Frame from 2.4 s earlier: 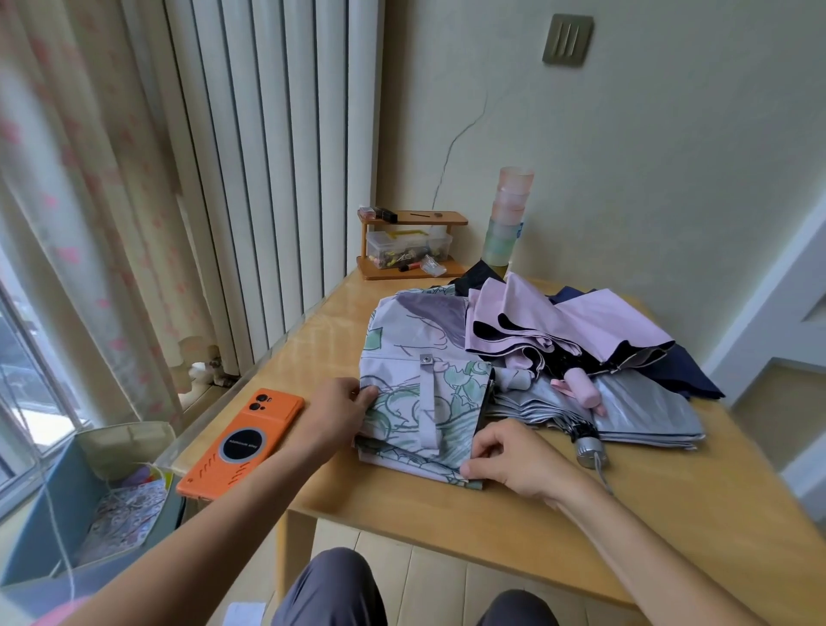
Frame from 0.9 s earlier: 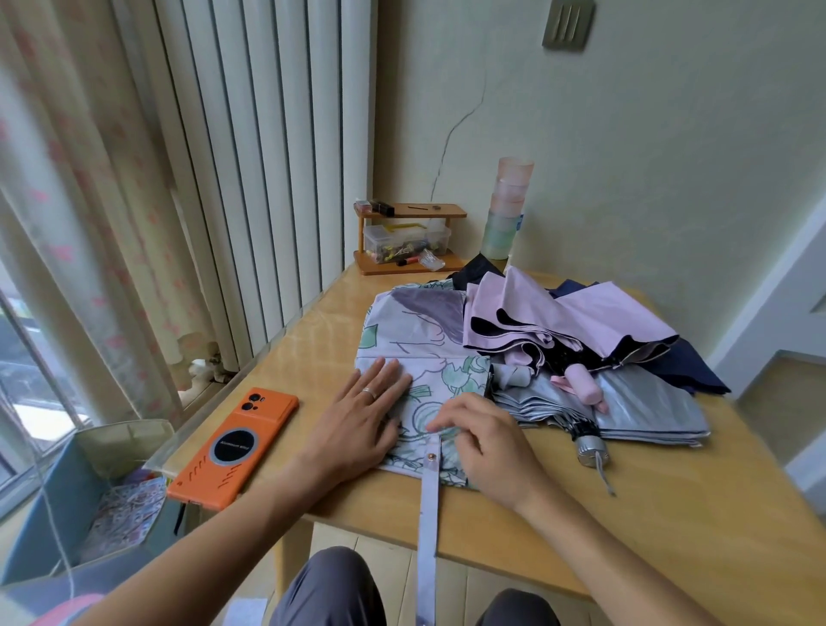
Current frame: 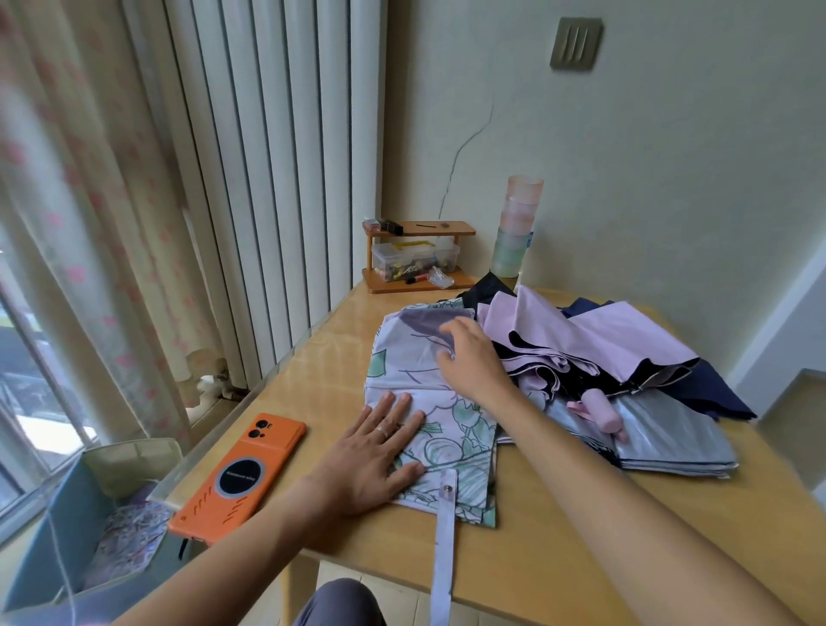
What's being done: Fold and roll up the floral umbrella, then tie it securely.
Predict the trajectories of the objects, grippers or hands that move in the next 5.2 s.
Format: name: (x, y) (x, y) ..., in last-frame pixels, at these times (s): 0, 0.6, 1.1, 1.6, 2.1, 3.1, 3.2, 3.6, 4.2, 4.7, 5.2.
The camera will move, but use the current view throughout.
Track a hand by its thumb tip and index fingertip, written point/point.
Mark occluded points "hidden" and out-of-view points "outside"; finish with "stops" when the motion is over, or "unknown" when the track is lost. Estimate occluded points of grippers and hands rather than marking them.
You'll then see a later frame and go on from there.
left hand: (420, 461)/(421, 405) (421, 461)/(416, 399) (360, 421)/(367, 413) (366, 448)/(372, 450) (370, 450)/(378, 448) (386, 443)/(380, 466) (379, 444)/(371, 469) (367, 450)/(363, 459) (429, 454)/(432, 403) (434, 464)/(431, 403) (440, 473)/(436, 405)
right hand: (445, 353)/(443, 333) (440, 349)/(433, 342) (447, 464)/(435, 452) (435, 480)/(432, 479) (456, 468)/(441, 475) (464, 473)/(450, 479) (468, 474)/(454, 479) (467, 458)/(479, 492) (468, 442)/(472, 471) (457, 341)/(456, 332) (446, 313)/(471, 291)

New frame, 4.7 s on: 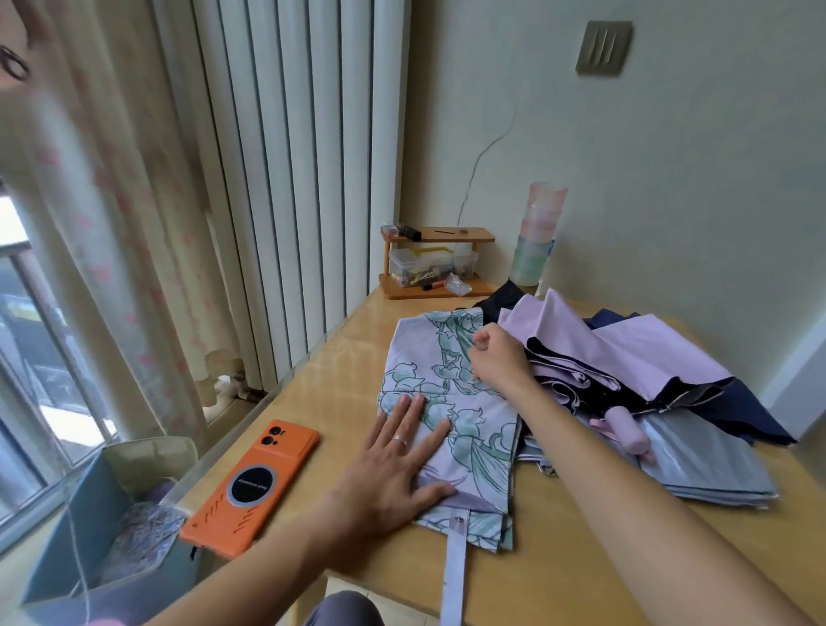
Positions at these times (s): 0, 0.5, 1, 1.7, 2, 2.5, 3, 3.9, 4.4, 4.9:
left hand: (449, 480)/(447, 416) (455, 490)/(452, 418) (416, 433)/(430, 419) (399, 401)/(390, 429) (404, 403)/(387, 415) (440, 460)/(440, 404) (448, 481)/(439, 406) (451, 480)/(440, 402) (400, 422)/(393, 413) (412, 432)/(394, 448)
right hand: (474, 351)/(473, 343) (464, 323)/(490, 300) (484, 415)/(482, 408) (485, 504)/(470, 496) (483, 499)/(474, 497) (497, 510)/(476, 517) (468, 372)/(461, 360) (449, 343)/(439, 333) (467, 474)/(447, 444) (483, 481)/(475, 469)

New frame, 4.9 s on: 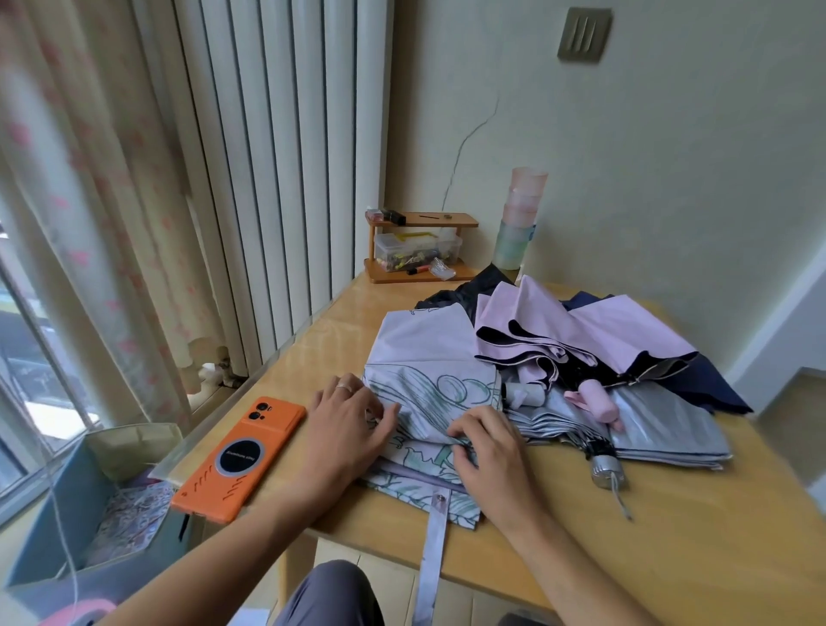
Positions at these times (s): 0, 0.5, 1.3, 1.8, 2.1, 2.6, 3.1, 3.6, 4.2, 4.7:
white umbrella with green floral print: (432, 392) (431, 393) (434, 397) (428, 397) (432, 395) (431, 397) (428, 414) stops
left hand: (395, 404)/(378, 419) (391, 407)/(373, 422) (383, 421)/(362, 399) (441, 443)/(438, 382) (442, 446)/(437, 382) (433, 428)/(428, 379) (377, 385)/(376, 414) (399, 415)/(382, 428) (389, 413)/(383, 423) (388, 437)/(374, 445)
right hand: (463, 448)/(455, 438) (483, 446)/(469, 433) (499, 483)/(478, 475) (483, 405)/(454, 398) (458, 318)/(460, 303) (459, 315)/(459, 294) (481, 443)/(485, 425) (487, 443)/(480, 453) (484, 451)/(483, 466) (480, 449)/(484, 469)

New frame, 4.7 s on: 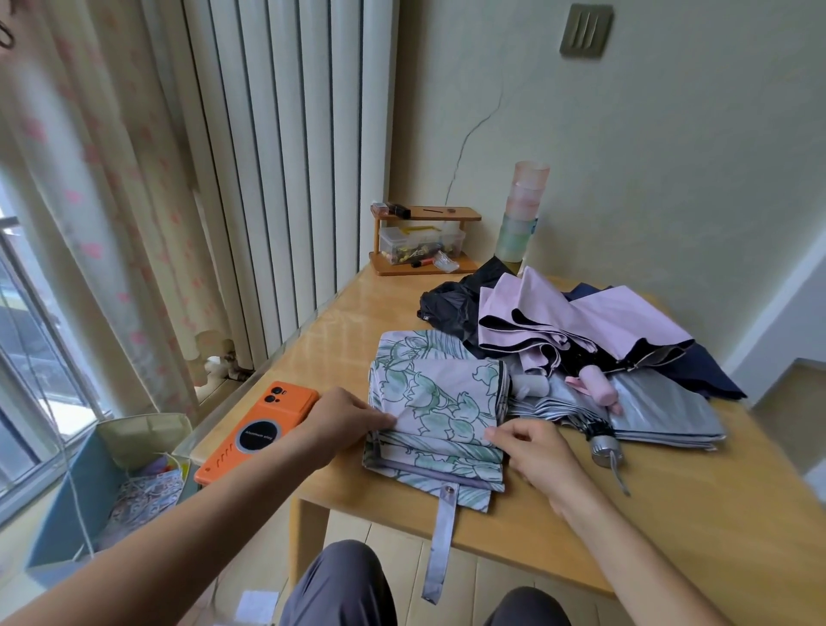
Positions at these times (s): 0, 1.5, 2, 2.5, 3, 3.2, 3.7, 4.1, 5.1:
white umbrella with green floral print: (438, 400) (442, 402) (442, 389) (437, 414) stops
left hand: (398, 419)/(385, 426) (444, 414)/(442, 366) (443, 412)/(442, 363) (391, 368)/(379, 403) (406, 394)/(368, 424) (406, 415)/(369, 423) (416, 408)/(406, 399) (394, 387)/(364, 415) (406, 402)/(403, 374)
right hand: (486, 429)/(489, 449) (446, 341)/(433, 328) (455, 298)/(456, 300) (471, 435)/(462, 425) (472, 434)/(469, 426) (475, 433)/(473, 429) (454, 377)/(453, 382) (411, 368)/(415, 371) (446, 419)/(452, 372)

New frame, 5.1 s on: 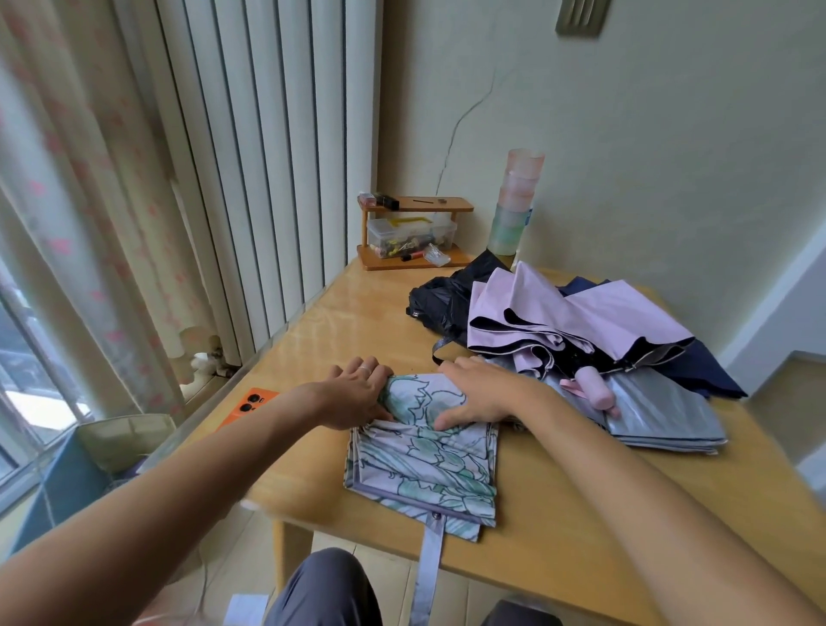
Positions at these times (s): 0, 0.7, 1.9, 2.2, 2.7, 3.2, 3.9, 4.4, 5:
white umbrella with green floral print: (425, 423) (423, 417) (425, 398) (432, 384) (438, 389) (450, 375) (439, 372) (434, 370) (440, 390)
left hand: (393, 407)/(390, 377) (389, 416)/(398, 388) (375, 410)/(395, 390) (382, 400)/(401, 381) (422, 418)/(423, 393) (446, 396)/(423, 378) (413, 384)/(408, 364) (388, 400)/(397, 378) (415, 423)/(406, 385)
right hand: (435, 426)/(441, 374) (439, 424)/(453, 377) (511, 391)/(505, 374) (541, 362)/(500, 302) (482, 403)/(481, 353) (510, 377)/(504, 346) (499, 390)/(493, 359) (466, 383)/(468, 331) (487, 411)/(486, 384)

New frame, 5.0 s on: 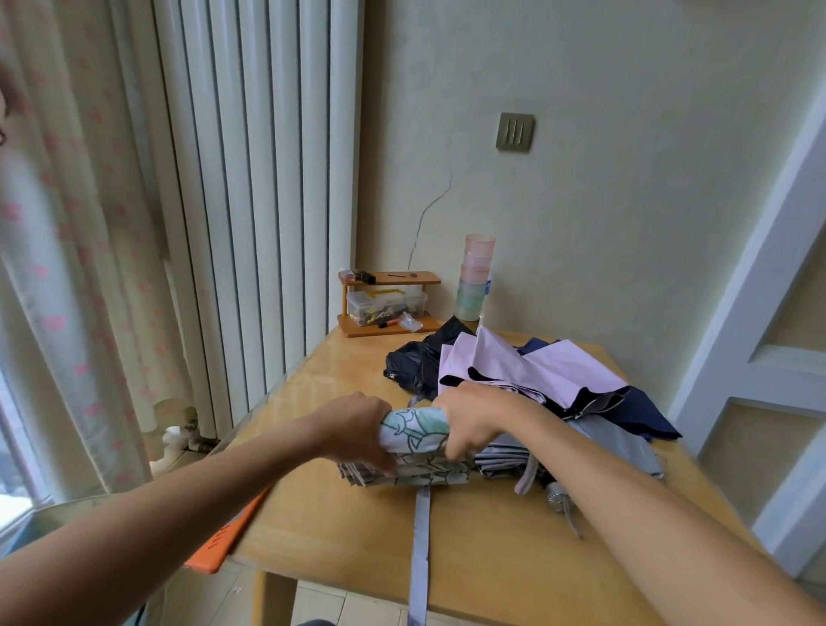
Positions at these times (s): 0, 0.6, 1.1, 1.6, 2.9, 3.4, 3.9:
left hand: (393, 470)/(385, 436) (386, 463)/(383, 443) (370, 450)/(376, 431) (372, 462)/(374, 438) (388, 457)/(383, 437) (388, 472)/(382, 450) (386, 454)/(389, 438)
right hand: (456, 455)/(454, 432) (441, 427)/(442, 398) (459, 447)/(453, 427) (408, 430)/(429, 418) (389, 450)/(399, 421) (454, 457)/(443, 427) (444, 472)/(442, 418)

